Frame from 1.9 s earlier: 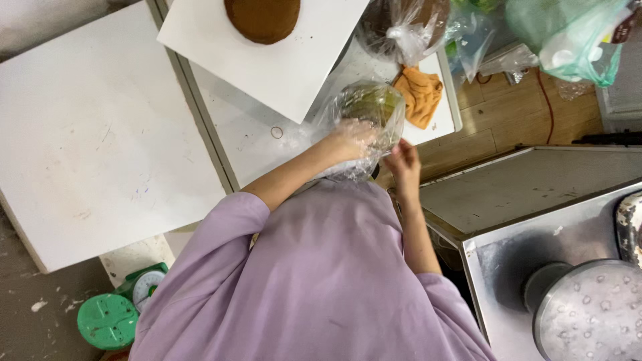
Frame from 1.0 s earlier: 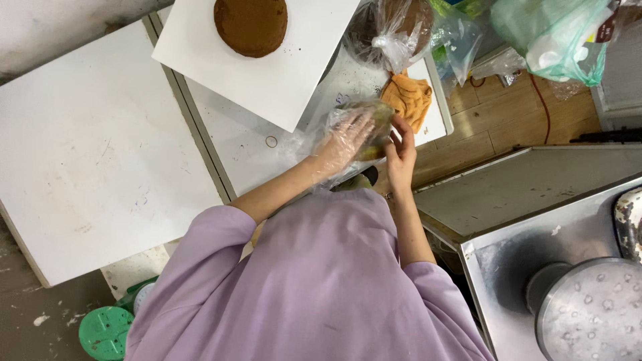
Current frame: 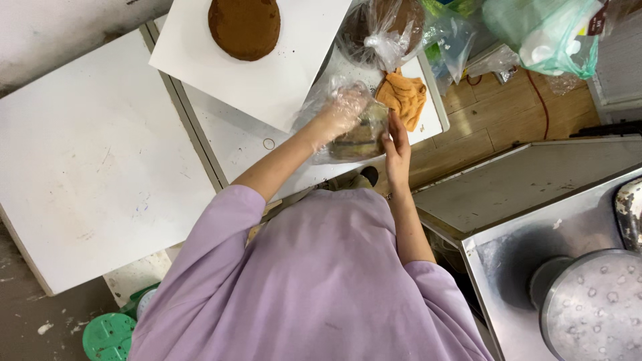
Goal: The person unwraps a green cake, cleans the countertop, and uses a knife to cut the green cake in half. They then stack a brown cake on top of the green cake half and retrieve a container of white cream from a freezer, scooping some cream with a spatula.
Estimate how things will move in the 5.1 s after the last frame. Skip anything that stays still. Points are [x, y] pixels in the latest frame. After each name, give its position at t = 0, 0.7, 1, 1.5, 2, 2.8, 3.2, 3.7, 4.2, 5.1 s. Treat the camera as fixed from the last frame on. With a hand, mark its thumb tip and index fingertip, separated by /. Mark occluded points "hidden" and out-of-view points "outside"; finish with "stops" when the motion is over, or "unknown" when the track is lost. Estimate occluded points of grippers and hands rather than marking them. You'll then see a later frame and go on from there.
round green cake layer: [358, 122] [360, 127] [359, 122] [361, 131] [365, 123] [367, 132] [365, 136] [265, 6] stops
round green cake layer: [357, 142] [358, 147] [358, 144] [361, 123] [364, 144] [365, 148] [364, 152] [367, 137] [362, 147] [378, 111]
clear plastic bag: [345, 122] [347, 129] [345, 128] [345, 141] [355, 127] [360, 133] [359, 136] [364, 128] [357, 149] [364, 123]
left hand: [365, 99]/[374, 92] [356, 130]/[371, 104] [354, 126]/[364, 97] [359, 171]/[376, 150] [368, 112]/[383, 104] [376, 121]/[391, 118] [379, 135]/[392, 121] [256, 17]/outside [294, 86]/[288, 59] [338, 140]/[338, 125]
right hand: [386, 138]/[394, 112] [394, 134]/[398, 117] [402, 142]/[400, 125] [395, 150]/[391, 140] [390, 136]/[396, 117] [401, 107]/[392, 110] [393, 106]/[394, 111] [401, 109]/[402, 107] [402, 115]/[408, 116] [422, 105]/[432, 87]

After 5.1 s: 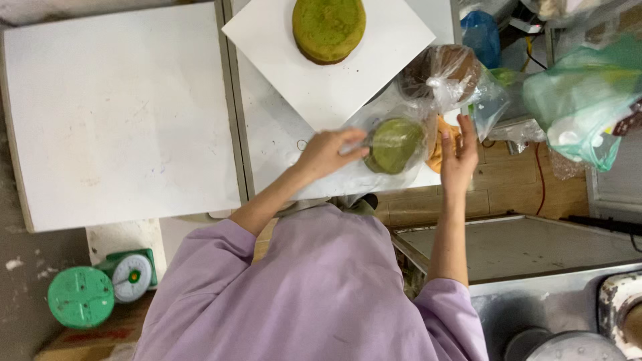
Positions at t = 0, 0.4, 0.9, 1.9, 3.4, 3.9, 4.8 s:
clear plastic bag: [387, 140] [402, 122] [402, 122] [402, 122] hidden hidden hidden
left hand: [364, 153]/[364, 138] [430, 198]/[443, 183] [517, 324]/[524, 322] outside outside outside outside
right hand: [447, 131]/[457, 116] [497, 194]/[511, 181] outside outside outside outside outside

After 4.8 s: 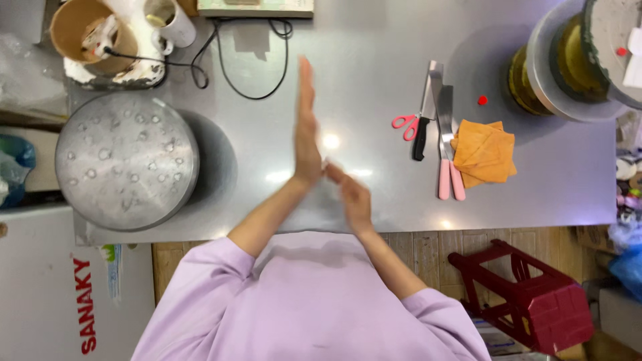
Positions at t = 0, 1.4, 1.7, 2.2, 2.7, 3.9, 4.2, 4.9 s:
orange cloth: [485, 151] [369, 121] [352, 146] [302, 154] [372, 146] [350, 177] [327, 162] [376, 167]
left hand: [313, 120]/[303, 76] [339, 118]/[380, 119] [353, 171]/[361, 139] [372, 158]/[358, 108] [319, 171]/[334, 156] [331, 161]/[354, 155] [313, 149]/[331, 147] [356, 164]/[353, 146]
right hand: [344, 177]/[326, 162] [352, 178]/[354, 156] [363, 143]/[369, 113] [350, 151]/[324, 134] [394, 152]/[370, 126] [342, 178]/[346, 144] [332, 189]/[332, 171] [396, 174]/[376, 158]

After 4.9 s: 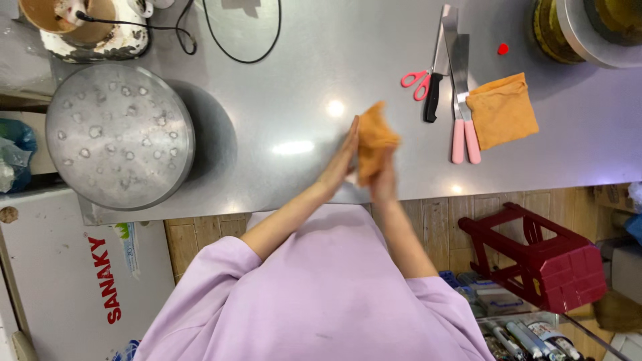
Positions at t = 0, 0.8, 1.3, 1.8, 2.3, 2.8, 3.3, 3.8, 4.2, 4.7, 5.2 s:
orange cloth: [374, 140] [513, 129] [531, 114] [531, 114] [531, 114] hidden hidden hidden hidden hidden hidden
black-handled knife: [438, 66] [438, 66] [438, 66] [447, 38] [165, 168] outside outside outside outside outside outside
left hand: [352, 137]/[349, 119] [320, 150]/[310, 118] [308, 153]/[286, 122] [309, 170]/[289, 142] [281, 167]/[274, 158] [113, 280]/[108, 279] outside outside [32, 357]/[41, 342] [27, 329]/[19, 333] [29, 330]/[25, 336]
right hand: [395, 147]/[374, 131] [551, 129]/[535, 107] [412, 114]/[435, 102] [444, 62]/[436, 74] [286, 162]/[291, 149] [177, 263]/[172, 253] outside outside outside outside [8, 320]/outside

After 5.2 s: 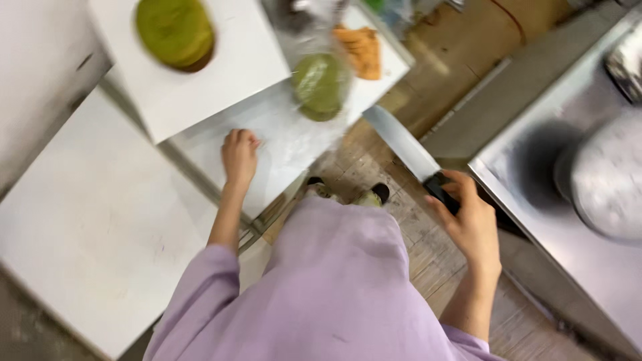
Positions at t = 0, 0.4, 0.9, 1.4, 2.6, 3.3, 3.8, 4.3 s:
black-handled knife: [413, 157] [502, 234] [586, 316] [494, 201] [507, 176] [502, 174] stops
left hand: [260, 140]/[254, 140] [405, 172]/[404, 167] [498, 171]/[495, 166] [456, 160]/[454, 155] [432, 157]/[435, 153] stops
right hand: [427, 198]/[449, 170] [494, 275]/[524, 265] [568, 349]/[591, 344] [476, 232]/[493, 217] [485, 189]/[499, 182] [483, 186]/[496, 180] [482, 190]/[497, 184] [473, 189]/[492, 180]

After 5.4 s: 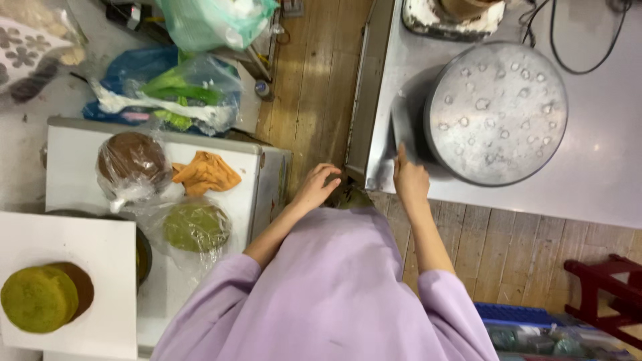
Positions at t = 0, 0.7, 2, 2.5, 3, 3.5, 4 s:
black-handled knife: [403, 132] [394, 137] [399, 131] [391, 129] [400, 124] [425, 160] [478, 184]
left hand: [337, 181]/[337, 172] [339, 179]/[338, 170] [337, 180]/[336, 171] [336, 180]/[335, 171] [337, 180]/[336, 171] [361, 130]/[361, 118] [410, 107]/[418, 79]
right hand: [392, 160]/[398, 143] [388, 158]/[393, 142] [387, 153]/[396, 136] [391, 150]/[399, 133] [393, 150]/[399, 131] [410, 192]/[424, 174] [450, 213]/[468, 198]

